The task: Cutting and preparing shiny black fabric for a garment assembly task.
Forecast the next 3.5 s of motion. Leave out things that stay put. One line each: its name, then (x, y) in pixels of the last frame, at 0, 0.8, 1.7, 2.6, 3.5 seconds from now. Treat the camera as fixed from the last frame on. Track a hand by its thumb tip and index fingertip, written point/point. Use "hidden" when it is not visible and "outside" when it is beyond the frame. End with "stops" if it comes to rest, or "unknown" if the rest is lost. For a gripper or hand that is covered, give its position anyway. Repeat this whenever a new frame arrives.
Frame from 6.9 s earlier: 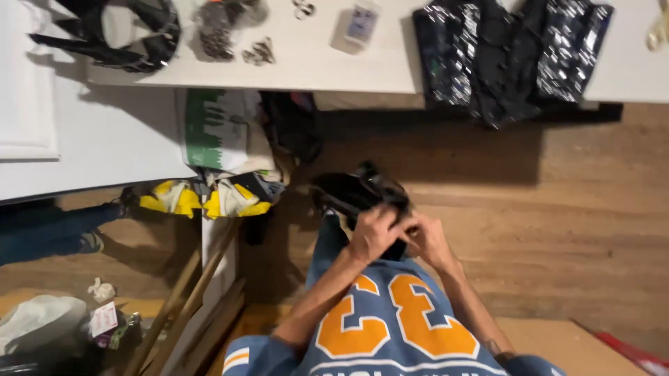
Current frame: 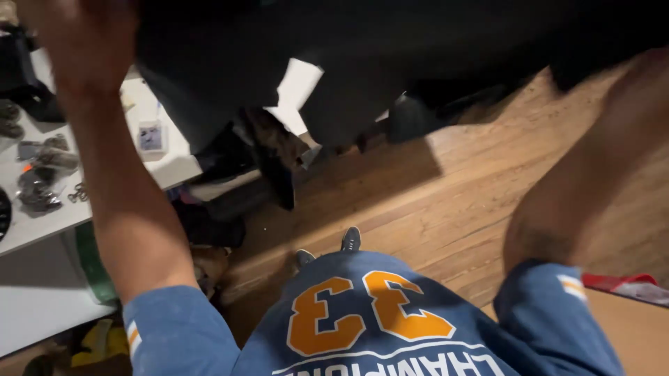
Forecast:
large shiny black fabric piece with grey backing: (355, 63) (286, 158) (338, 91) (312, 188) (252, 186)
left hand: (153, 12)/(139, 6) (295, 141)/(283, 148) (217, 207)/(205, 191) (311, 187)/(306, 158) (208, 225)/(198, 212)

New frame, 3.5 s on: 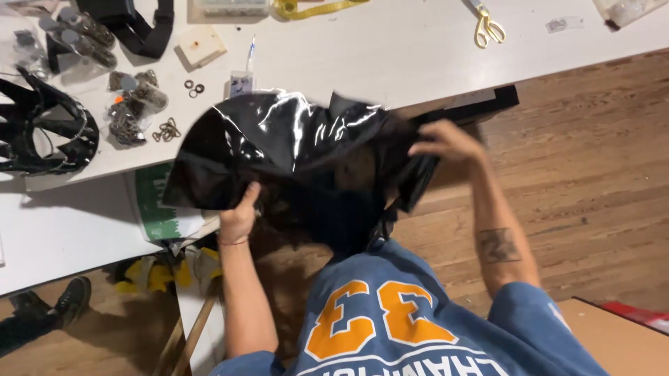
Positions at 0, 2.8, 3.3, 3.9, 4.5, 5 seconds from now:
large shiny black fabric piece with grey backing: (303, 162) hidden (459, 117) (468, 207) (487, 199) (493, 235)
right hand: (411, 159)/(419, 153) (660, 51)/outside (614, 85)/(643, 56) (568, 230)/(556, 213) outside outside/(652, 254)

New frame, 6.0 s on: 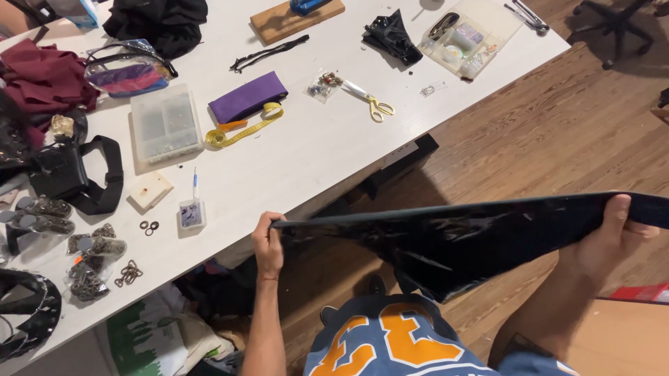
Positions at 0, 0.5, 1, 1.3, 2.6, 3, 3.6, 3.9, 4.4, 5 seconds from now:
large shiny black fabric piece with grey backing: (450, 242) (447, 239) (450, 238) (446, 234) (370, 219) (242, 234) (231, 171) (222, 172) (222, 147) (216, 128)
folded purple fabric: (248, 97) (248, 97) (248, 97) (248, 97) (248, 97) (248, 97) (248, 97) (248, 97) (213, 119) (244, 108)
yellow measuring tape: (244, 131) (244, 131) (244, 131) (244, 131) (244, 131) (244, 131) (244, 131) (244, 131) (220, 162) (248, 144)
left hand: (282, 218)/(284, 222) (271, 219)/(271, 212) (262, 220)/(259, 221) (249, 224)/(245, 222) (151, 343)/(160, 341) unknown
right hand: (619, 207)/(620, 211) (640, 218)/(620, 214) (636, 213)/(623, 206) (626, 208)/(617, 199) (517, 155)/(513, 150) (458, 210)/(450, 212) (336, 231)/(332, 222) (342, 197)/(315, 184) (221, 204)/(197, 173) (236, 177)/(227, 168)

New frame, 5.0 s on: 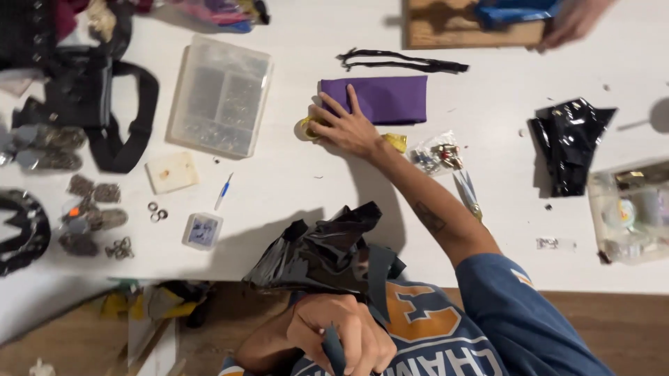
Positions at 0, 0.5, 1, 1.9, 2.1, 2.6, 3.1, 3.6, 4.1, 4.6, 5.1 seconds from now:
large shiny black fabric piece with grey backing: (319, 259) (329, 253) (336, 248) (309, 196) (318, 194) (329, 196) (297, 157) (339, 94) (334, 195) stops
folded purple fabric: (376, 100) (454, 99) (498, 125) (467, 80) stops
yellow measuring tape: (350, 136) (428, 126) (459, 144) (453, 105) stops
thin black fabric scrap strip: (402, 61) (402, 61) (402, 61) (558, 196) (530, 209) (487, 218) (508, 265) (500, 333) outside outside outside
left hand: (323, 366)/(341, 368) (338, 332)/(360, 334) (367, 326)/(379, 322) (347, 269)/(315, 211) (343, 267)/(322, 215) (277, 227)/(313, 207) outside (331, 158)/(344, 128) (475, 317)/(484, 305) outside outside
right hand: (315, 145)/(310, 125) (396, 130)/(387, 112) (424, 122)/(428, 107) (546, 173)/(536, 176) (527, 185)/(511, 189) (482, 177)/(479, 185) (502, 221)/(500, 227) (497, 293)/(491, 293) (528, 359)/(536, 374) outside outside

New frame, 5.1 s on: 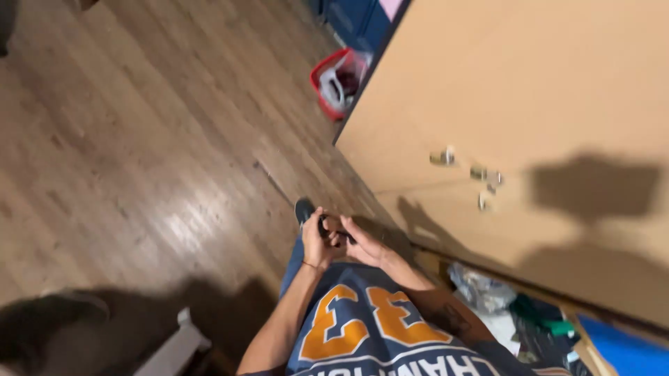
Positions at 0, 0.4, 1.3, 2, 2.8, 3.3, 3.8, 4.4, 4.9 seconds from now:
left hand: (314, 210)/(323, 227) (347, 142)/(343, 134) (267, 245)/(263, 245) outside outside outside outside outside outside
right hand: (347, 225)/(334, 213) (336, 129)/(327, 129) (382, 94)/(385, 90) (75, 186)/(43, 259) outside outside outside outside outside

